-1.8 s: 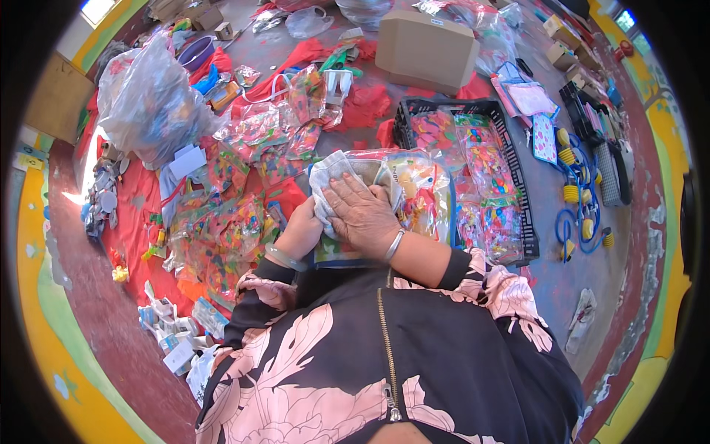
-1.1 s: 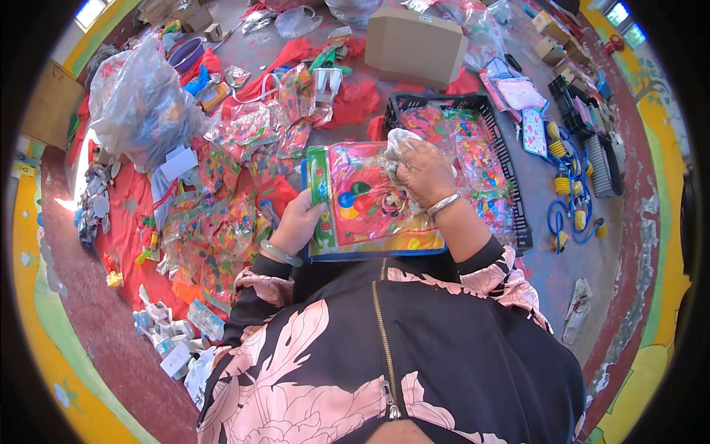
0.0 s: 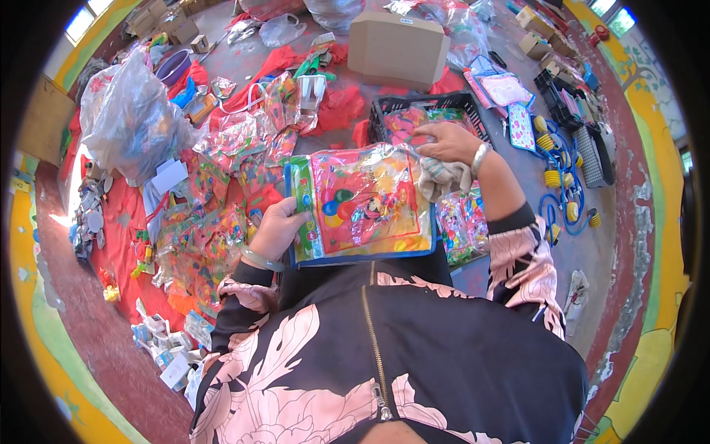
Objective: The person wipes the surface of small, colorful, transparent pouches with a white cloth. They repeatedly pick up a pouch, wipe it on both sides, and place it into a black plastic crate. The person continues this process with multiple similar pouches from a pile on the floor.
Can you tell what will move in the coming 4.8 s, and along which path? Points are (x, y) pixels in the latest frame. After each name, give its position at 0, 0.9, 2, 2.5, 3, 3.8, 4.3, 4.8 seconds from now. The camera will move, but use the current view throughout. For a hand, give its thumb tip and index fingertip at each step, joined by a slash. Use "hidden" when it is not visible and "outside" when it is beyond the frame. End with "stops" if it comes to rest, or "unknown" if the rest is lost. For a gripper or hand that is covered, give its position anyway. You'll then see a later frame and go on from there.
white cloth: (444, 178) (484, 154) (342, 175) (411, 156) (467, 232) (551, 172) hidden hidden
clear pouch of colorful balloons: (357, 200) (355, 179) (360, 200) (356, 202) (366, 201) (504, 136) (459, 107) (437, 164)
floral mat with blue trim: (372, 246) (366, 244) (366, 244) (366, 244) (362, 248) (363, 203) stops
left hand: (308, 214)/(313, 208) (281, 194)/(293, 188) (302, 214)/(304, 212) (298, 213)/(302, 212) (298, 213)/(299, 212) (291, 214)/(295, 210) (287, 213)/(293, 211) (285, 214)/(291, 212)
right hand: (417, 149)/(417, 137) (457, 201)/(453, 198) (353, 195)/(348, 168) (423, 158)/(429, 158) (450, 191)/(455, 199) (536, 129)/(543, 140) (485, 100)/(485, 100) (443, 196)/(440, 191)

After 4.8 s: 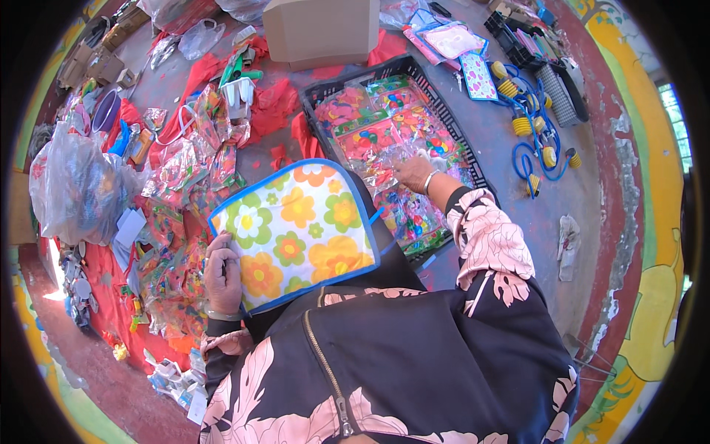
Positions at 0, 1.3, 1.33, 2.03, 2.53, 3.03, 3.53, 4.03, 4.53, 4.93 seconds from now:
white cloth: hidden (313, 242) (312, 241) (303, 236) (305, 240) (312, 247) (235, 305) (239, 263) (317, 263) (363, 195)
clear pouch of colorful balloons: hidden (191, 278) (191, 278) (196, 268) (190, 274) (112, 272) (127, 242) (179, 234) (226, 302) (225, 251)
floral mat with blue trim: (294, 233) (262, 238) (262, 237) (265, 228) (249, 236) (225, 281) (246, 324) stops
left hand: (229, 260)/(233, 257) (230, 275)/(225, 273) (231, 276)/(225, 275) (221, 268)/(214, 268) (187, 291)/(184, 290) (117, 312)/(109, 301) (118, 312)/(103, 287) (182, 286)/(178, 270) (133, 239)/(195, 219) (156, 226)/(155, 211)
right hand: (402, 178)/(398, 173) (323, 223)/(308, 215) (323, 222)/(307, 214) (316, 217)/(303, 209) (314, 226)/(309, 215) (314, 214)/(291, 215) (182, 254)/(181, 261) (193, 210)/(168, 215) (235, 236)/(200, 275) (276, 167)/(262, 171)

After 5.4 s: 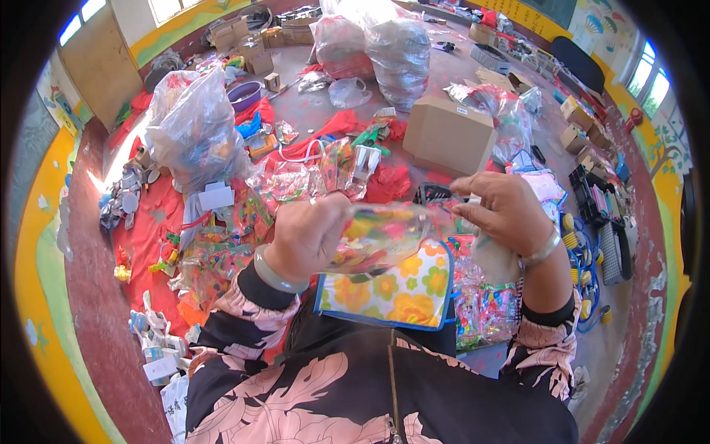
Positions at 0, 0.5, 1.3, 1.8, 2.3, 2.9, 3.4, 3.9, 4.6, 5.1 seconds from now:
white cloth: (496, 255) (455, 284) (460, 272) (477, 287) (466, 303) (444, 298) (461, 294) (447, 295) (448, 290) (447, 289)
clear pouch of colorful balloons: (383, 235) (395, 260) (358, 232) (396, 238) (391, 277) (387, 277) (387, 278) (382, 280) stops
left hand: (344, 210)/(346, 202) (381, 256)/(371, 246) (281, 206)/(294, 206) (325, 271)/(334, 267) (339, 258)/(333, 255) (362, 253)/(364, 244) (356, 241)/(354, 238) (352, 244)/(354, 232) (331, 233)/(328, 236) (339, 231)/(333, 224)
right hand: (458, 220)/(452, 194) (432, 234)/(420, 230) (443, 210)/(453, 231) (472, 260)/(463, 251) (460, 265)/(459, 264) (438, 264)/(441, 262) (439, 249)/(436, 250) (432, 255)/(431, 257) (438, 256)/(438, 251) (424, 250)/(422, 247)

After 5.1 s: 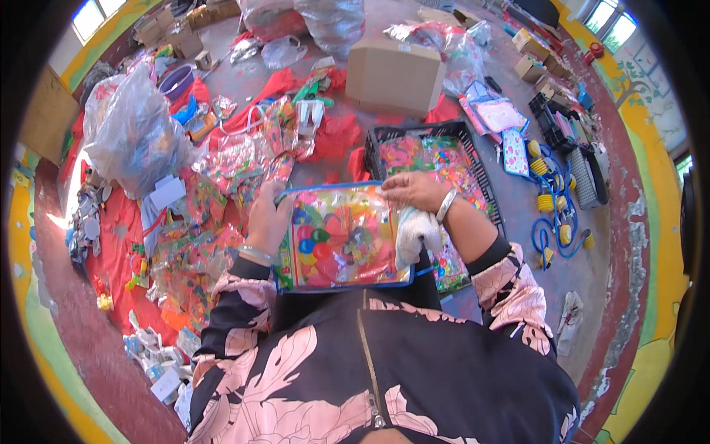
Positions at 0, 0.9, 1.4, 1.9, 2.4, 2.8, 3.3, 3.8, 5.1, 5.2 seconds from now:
white cloth: (417, 235) (414, 238) (428, 237) (413, 238) (426, 228) (302, 243) (312, 228) (367, 194) (432, 193) (433, 195)
clear pouch of colorful balloons: (342, 236) (340, 239) (343, 240) (342, 240) (351, 236) (373, 217) (364, 217) (347, 229) stops
floral mat with blue trim: (344, 239) (337, 237) (337, 237) (340, 238) (344, 235) (376, 201) (313, 277) (359, 270) (319, 264) (319, 264)
left hand: (288, 194)/(281, 189) (289, 197)/(285, 197) (285, 199)/(282, 197) (285, 200)/(283, 198) (296, 196)/(292, 198) (298, 194)/(294, 195) (299, 193)/(296, 194) (297, 193)/(294, 193) (299, 210)/(300, 208) (303, 212)/(304, 209)
right hand: (384, 197)/(382, 194) (392, 204)/(387, 199) (398, 207)/(398, 202) (396, 186)/(401, 188) (411, 176)/(417, 182) (330, 238)/(321, 222) (323, 249)/(315, 225) (376, 193)/(383, 181) (406, 182)/(399, 173) (408, 182)/(391, 170)

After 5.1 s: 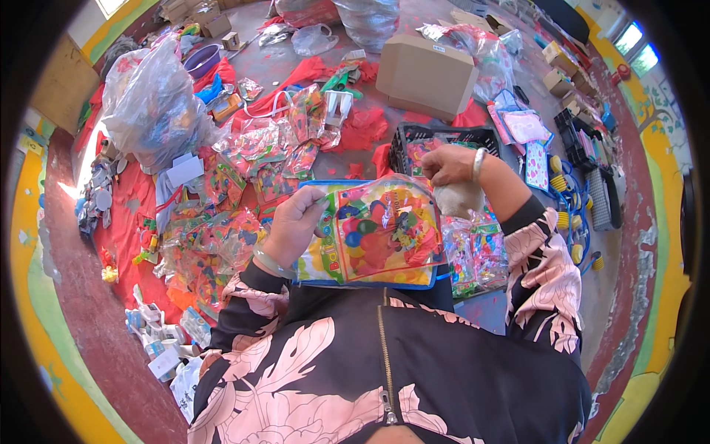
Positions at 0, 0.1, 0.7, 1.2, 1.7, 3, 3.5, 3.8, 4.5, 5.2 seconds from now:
white cloth: (458, 199) (459, 201) (487, 203) (494, 231) (321, 216) (468, 268) (488, 244) (543, 245) (528, 218) (494, 288)
clear pouch of colorful balloons: (377, 231) (377, 230) (388, 190) (366, 230) (383, 218) (370, 230) (415, 204) (478, 184) (517, 191) (487, 247)
floral mat with blue trim: (361, 266) (361, 266) (361, 266) (361, 266) (361, 266) (387, 286) (415, 255) (425, 236) (425, 223) (426, 224)
left hand: (325, 203)/(326, 201) (330, 205)/(331, 203) (302, 206)/(308, 197) (296, 266)/(309, 264) (307, 245)/(296, 218) (315, 244)/(312, 239) (307, 237)/(309, 240) (306, 234)/(308, 239) (305, 233)/(306, 239) (300, 233)/(302, 239)
right hand: (434, 185)/(427, 175) (436, 185)/(419, 171) (484, 178)/(480, 169) (446, 254)/(439, 245) (315, 249)/(307, 226) (468, 241)/(464, 232) (490, 203)/(485, 202) (546, 191)/(542, 193) (534, 180)/(533, 182) (505, 284)/(505, 288)

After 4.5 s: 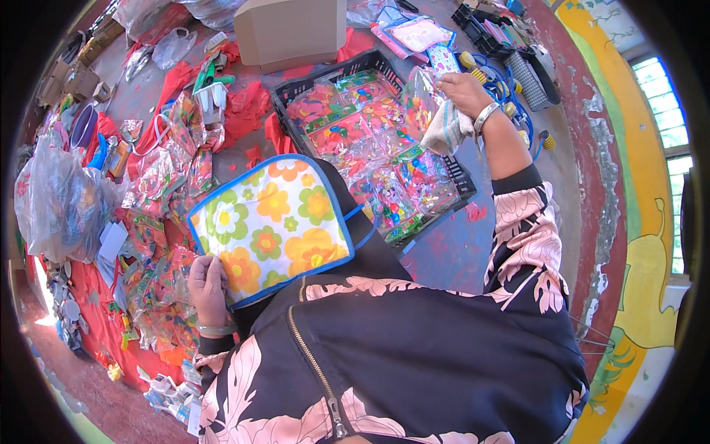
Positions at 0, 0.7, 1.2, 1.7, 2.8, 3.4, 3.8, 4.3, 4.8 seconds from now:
white cloth: (447, 129) (447, 205) (420, 208) (420, 172) (276, 203) (275, 199) (276, 195) (259, 202) (261, 205)
clear pouch of colorful balloons: (422, 105) (423, 168) (418, 164) (407, 148) hidden hidden hidden hidden hidden
clear pouch of colorful balloons: hidden hidden hidden hidden (190, 274) (190, 274) (190, 273) (171, 291) (127, 313)
floral mat with blue trim: (272, 228) (275, 224) (272, 224) (268, 227) (209, 265) (208, 251) (205, 242) (181, 263) (191, 276)
left hand: (214, 259)/(218, 263) (210, 260)/(215, 265) (209, 261)/(213, 267) (209, 261)/(217, 267) (209, 374)/(215, 371) (215, 294)/(218, 290) (204, 294)/(208, 292) (163, 297)/(168, 297) (112, 319)/(114, 311)
right hand: (437, 86)/(439, 88) (457, 198)/(459, 201) (420, 184)/(421, 167) (419, 148)/(418, 143) (300, 214)/(277, 198) (291, 213)/(276, 192) (292, 213)/(277, 192) (280, 220)/(260, 202) (292, 218)/(272, 208)

